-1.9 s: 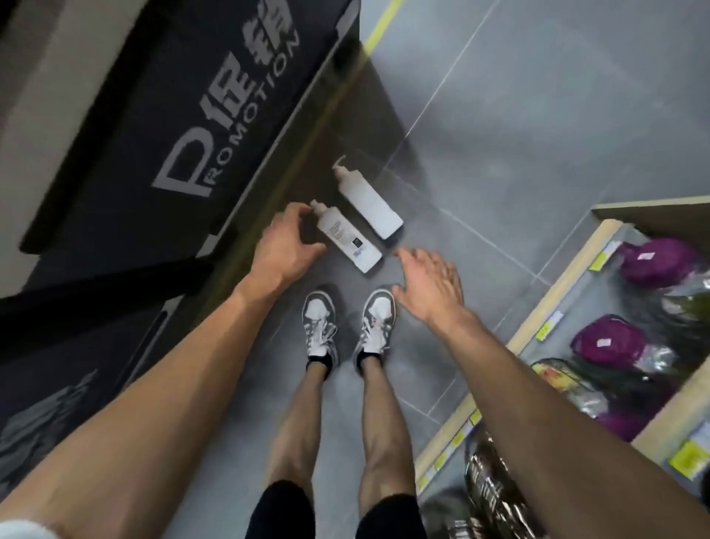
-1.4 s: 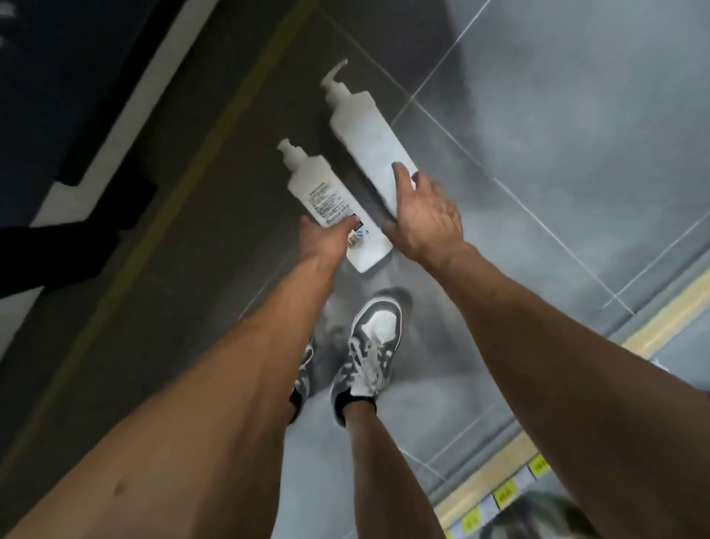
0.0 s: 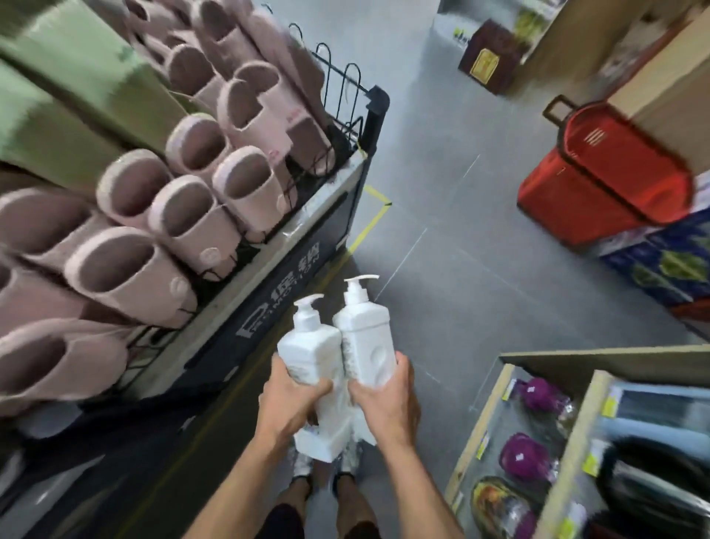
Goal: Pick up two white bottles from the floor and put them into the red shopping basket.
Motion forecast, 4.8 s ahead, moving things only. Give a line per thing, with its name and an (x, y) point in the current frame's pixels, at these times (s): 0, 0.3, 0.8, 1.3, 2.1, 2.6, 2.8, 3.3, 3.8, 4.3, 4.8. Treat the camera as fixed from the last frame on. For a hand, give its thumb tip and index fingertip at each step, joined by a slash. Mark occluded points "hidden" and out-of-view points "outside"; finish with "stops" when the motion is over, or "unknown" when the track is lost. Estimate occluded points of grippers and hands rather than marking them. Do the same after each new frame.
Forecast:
white pump bottle: (315, 383) (284, 410) (214, 506) outside hidden hidden hidden hidden hidden hidden hidden
white pump bottle: (367, 358) (360, 374) (326, 414) (249, 481) outside hidden hidden hidden hidden hidden hidden
left hand: (333, 387)/(301, 351) (306, 413)/(267, 365) (246, 496)/(166, 465) outside unknown
right hand: (348, 385)/(382, 360) (327, 408)/(381, 367) (318, 471)/(350, 393) outside/(251, 468) outside unknown

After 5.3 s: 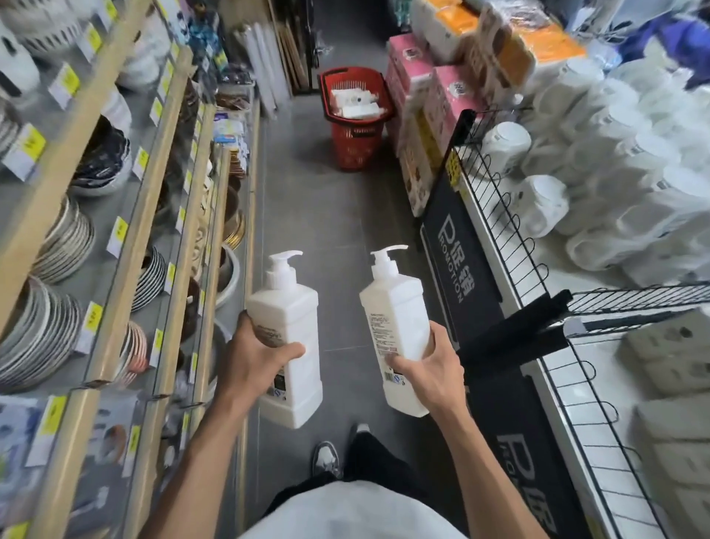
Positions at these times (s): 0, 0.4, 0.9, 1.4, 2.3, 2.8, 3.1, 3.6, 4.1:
white pump bottle: (287, 348) (303, 267) (300, 191) (288, 116) (289, 63) (279, 33) (275, 23) (279, 2) outside
white pump bottle: (398, 337) (395, 265) (381, 186) (362, 133) (349, 65) (333, 44) (328, 31) (327, 18) (334, 5)
left hand: (304, 349)/(274, 320) (318, 265)/(291, 247) (313, 186)/(291, 178) (298, 109)/(282, 108) (298, 59)/(283, 59) (285, 27)/(275, 29) (281, 17)/(272, 21) outside outside
right hand: (390, 358)/(419, 323) (387, 278)/(412, 256) (373, 197)/(396, 182) (354, 140)/(376, 131) (342, 67)/(360, 68) (326, 48)/(343, 44) (320, 32)/(338, 32) (319, 18)/(335, 19) (328, 5)/(342, 8)

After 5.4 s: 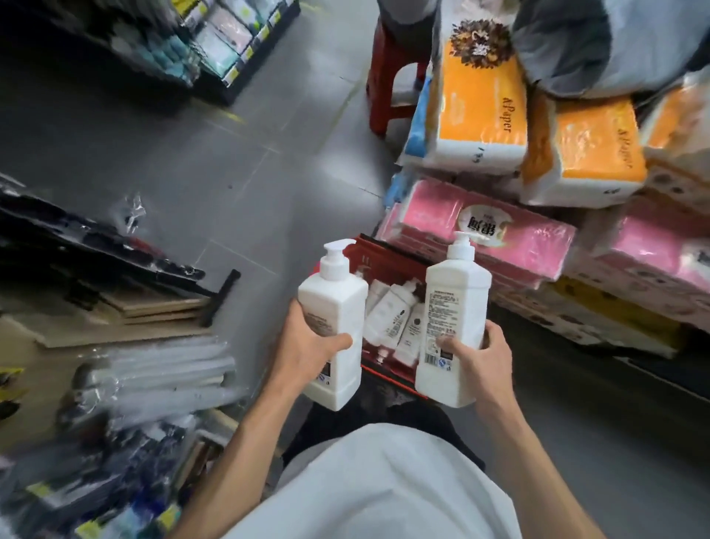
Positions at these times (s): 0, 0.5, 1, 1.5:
white pump bottle: (333, 332) (341, 271) (355, 293) (360, 298)
white pump bottle: (454, 326) (451, 348) (415, 330) (408, 324)
left hand: (349, 344)/(319, 304) (353, 280)/(340, 249) (365, 299)/(347, 283) (371, 303)/(355, 290)
right hand: (441, 343)/(469, 320) (429, 352)/(463, 356) (405, 327)/(421, 337) (402, 333)/(421, 329)

